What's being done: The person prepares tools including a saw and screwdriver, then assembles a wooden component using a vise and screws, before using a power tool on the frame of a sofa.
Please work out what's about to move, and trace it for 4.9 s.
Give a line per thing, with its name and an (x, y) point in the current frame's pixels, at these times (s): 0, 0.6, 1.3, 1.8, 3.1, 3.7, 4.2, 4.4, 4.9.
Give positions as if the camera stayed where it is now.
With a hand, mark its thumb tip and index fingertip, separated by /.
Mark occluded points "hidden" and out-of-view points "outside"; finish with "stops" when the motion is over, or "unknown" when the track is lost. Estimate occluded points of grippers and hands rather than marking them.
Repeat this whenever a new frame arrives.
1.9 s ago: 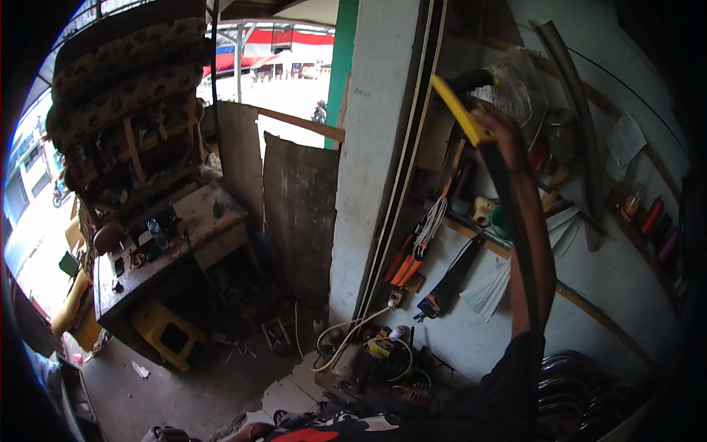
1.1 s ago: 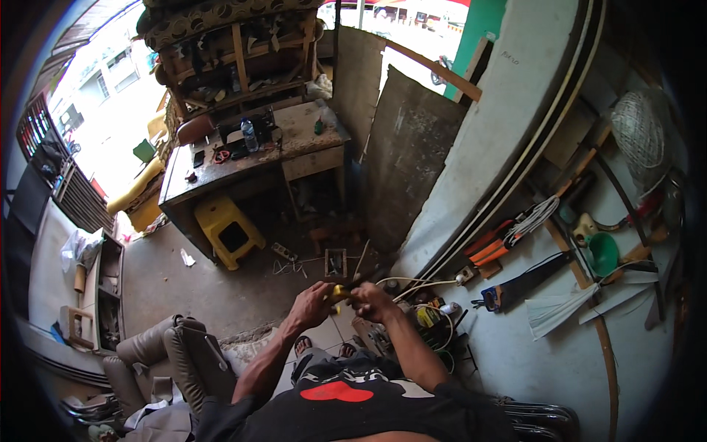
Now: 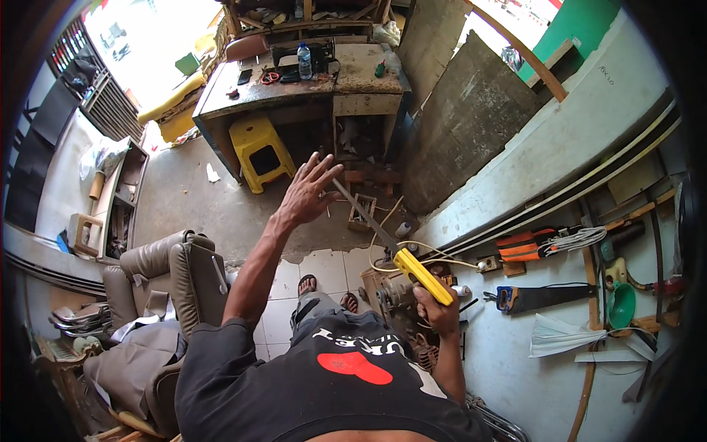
hand saw with yellow and black handle: (392, 245) (393, 235) (404, 227) (399, 259) (371, 251) (347, 257) (357, 246) stops
left hand: (337, 192)/(337, 165) (315, 204)/(310, 191) (320, 294)/(317, 292) (333, 217)/(336, 191) (332, 214)/(345, 219) (318, 208)/(330, 210) (297, 198)/(299, 191) (299, 193)/(298, 185) (303, 196)/(301, 188)
right hand: (418, 288)/(417, 286) (396, 282)/(406, 275) (391, 261)/(409, 254) (428, 303)/(436, 290) (382, 305)/(392, 276) (359, 312)/(368, 274) (404, 282)/(397, 284) (418, 274)/(405, 286) (420, 272)/(409, 280)

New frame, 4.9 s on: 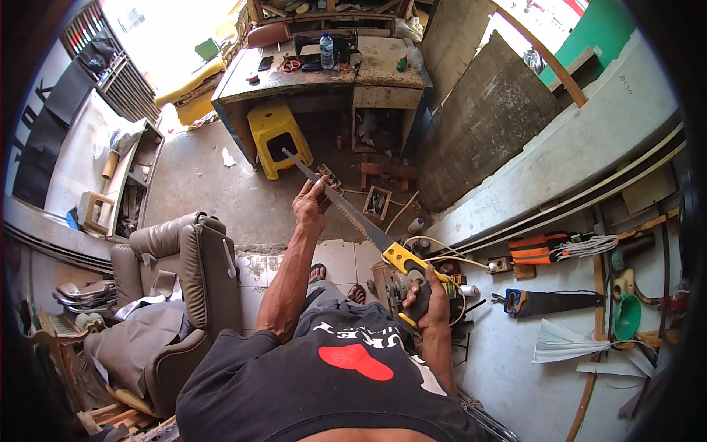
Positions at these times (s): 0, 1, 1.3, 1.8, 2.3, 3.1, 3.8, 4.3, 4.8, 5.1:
hand saw with yellow and black handle: (373, 234) (370, 242) (363, 239) (400, 239) (428, 236) (391, 230) (376, 235) (392, 235) (385, 241) (383, 232)
left hand: (320, 182)/(318, 174) (335, 187)/(337, 183) (338, 193)/(340, 188) (338, 227)/(342, 226) (353, 251)/(358, 252) (384, 160)/(382, 152) (374, 172)/(373, 167) (352, 191)/(354, 194) (339, 238)/(342, 240) (342, 237)/(346, 242)
right hand: (433, 266)/(420, 273) (405, 268)/(412, 256) (381, 268)/(387, 273) (406, 260)/(405, 249) (425, 251)/(420, 246) (401, 263)/(398, 252) (386, 263)/(385, 253) (386, 257)/(401, 239) (374, 255)/(389, 237) (374, 265)/(397, 238)

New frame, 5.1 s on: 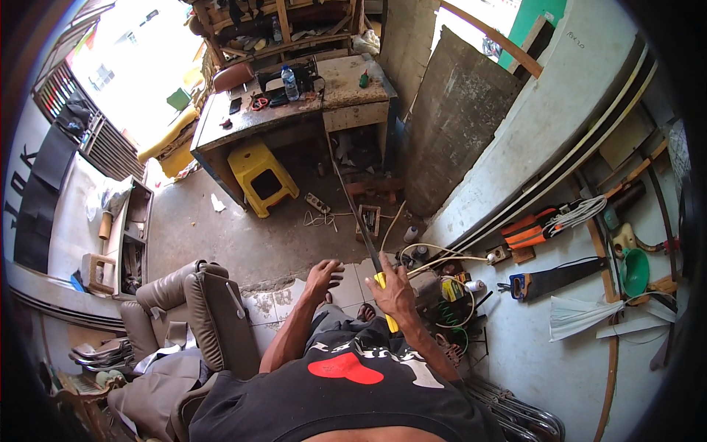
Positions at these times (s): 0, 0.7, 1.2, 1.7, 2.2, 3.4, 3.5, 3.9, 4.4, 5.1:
hand saw with yellow and black handle: (371, 249) (357, 243) (351, 242) stops
left hand: (336, 261)/(341, 264) (344, 228)/(351, 231) (336, 227)/(342, 232) stops
right hand: (369, 281)/(386, 251) (395, 279)/(418, 250) (413, 270)/(425, 252) (409, 274)/(419, 258) (403, 277)/(412, 262) (401, 274)/(405, 263) (402, 275)/(405, 264) (403, 272)/(405, 262) (400, 272)/(403, 263) (398, 272)/(399, 263)

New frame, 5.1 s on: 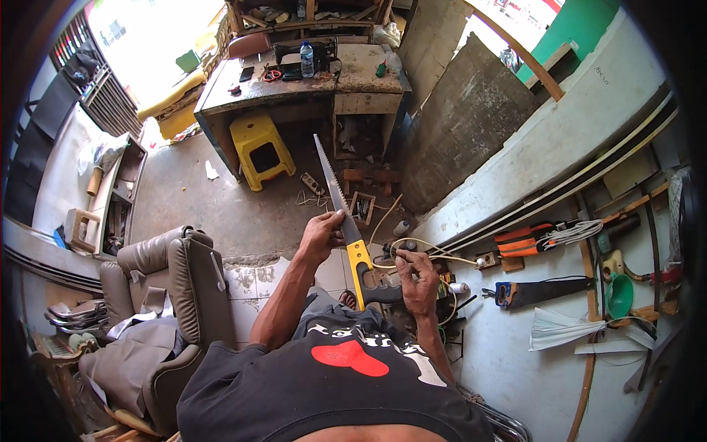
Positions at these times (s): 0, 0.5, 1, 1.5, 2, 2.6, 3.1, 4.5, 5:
hand saw with yellow and black handle: (349, 229) (337, 234) (308, 211) (251, 120) (249, 131) (249, 135) (269, 129) (309, 130) (328, 208)
wooden desk drawer: (367, 104) (367, 104) (367, 104) (367, 104) (367, 104) (369, 115) (371, 134) (378, 131) (378, 131)
left hand: (341, 212)/(346, 218) (335, 221)/(341, 222) (316, 236)/(301, 220) (256, 135)/(259, 127) (256, 138)/(256, 139) (258, 141)/(258, 144) (272, 134)/(274, 135) (299, 143)/(302, 149) (312, 215)/(315, 220)
right hand: (400, 261)/(401, 252) (352, 298)/(360, 281) (305, 262)/(318, 251) (315, 148)/(318, 152) (359, 129)/(354, 137) (372, 136)/(365, 133) (375, 165)/(367, 164) (342, 225)/(341, 229) (285, 309)/(283, 312)

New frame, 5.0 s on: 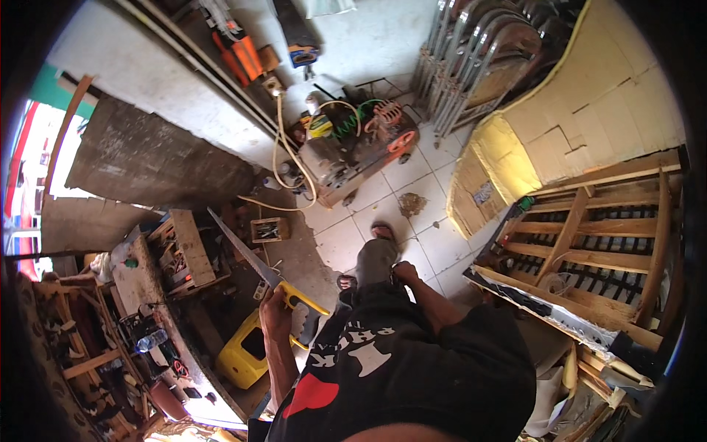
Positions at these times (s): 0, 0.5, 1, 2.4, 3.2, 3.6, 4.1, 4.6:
hand saw with yellow and black handle: (267, 274) (343, 209) (345, 197) (473, 242) (507, 209) (513, 231) (512, 253) (505, 259)
yellow-handled screwdriver: hidden hidden hidden hidden hidden hidden (462, 305) (411, 300)
left hand: (280, 288)/(284, 283) (355, 226)/(356, 222) (349, 220)/(350, 214) (465, 261)/(462, 259) (501, 218)/(500, 216) (505, 236)/(506, 234) (502, 257)/(504, 258) (494, 265)/(497, 266)
right hand: (391, 273)/(395, 274) (422, 246)/(423, 249) (420, 270)/(419, 269) (455, 309)/(451, 307) (482, 297)/(483, 300) (478, 290)/(483, 291) (462, 309)/(459, 315) (414, 302)/(412, 310)

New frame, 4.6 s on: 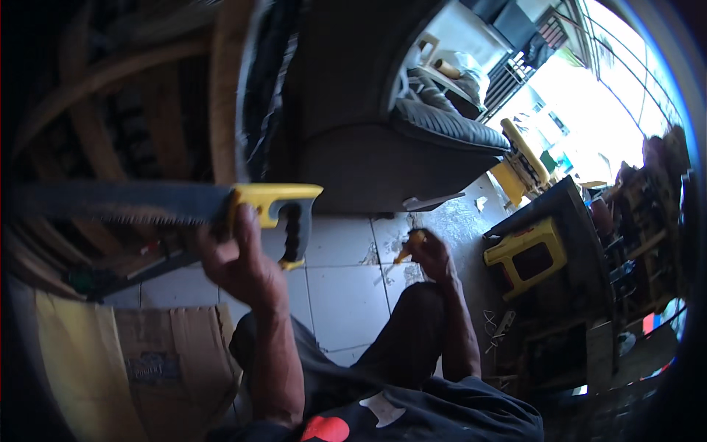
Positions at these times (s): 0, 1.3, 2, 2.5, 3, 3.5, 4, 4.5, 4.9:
hand saw with yellow and black handle: (193, 203) (445, 326) (437, 330) (440, 330) (439, 330) (435, 320) (436, 322) (437, 321) (448, 314)
yellow-handled screwdriver: (407, 251) (481, 357) (466, 338) (467, 341) (461, 339) (460, 331) (456, 331) (461, 322) (468, 311)
left hand: (242, 210)/(226, 202) (439, 322)/(438, 320) (430, 327)/(430, 326) (433, 329)/(432, 327) (431, 330)/(432, 325) (429, 328)/(428, 322) (429, 326)/(428, 319) (428, 323)/(429, 316) (440, 322)/(442, 321)
right hand: (409, 245)/(409, 234) (484, 358)/(483, 359) (470, 340)/(470, 341) (473, 344)/(472, 346) (464, 342)/(460, 345) (463, 341)/(458, 334) (461, 333)/(455, 340) (464, 328)/(465, 329) (467, 310)/(469, 313)

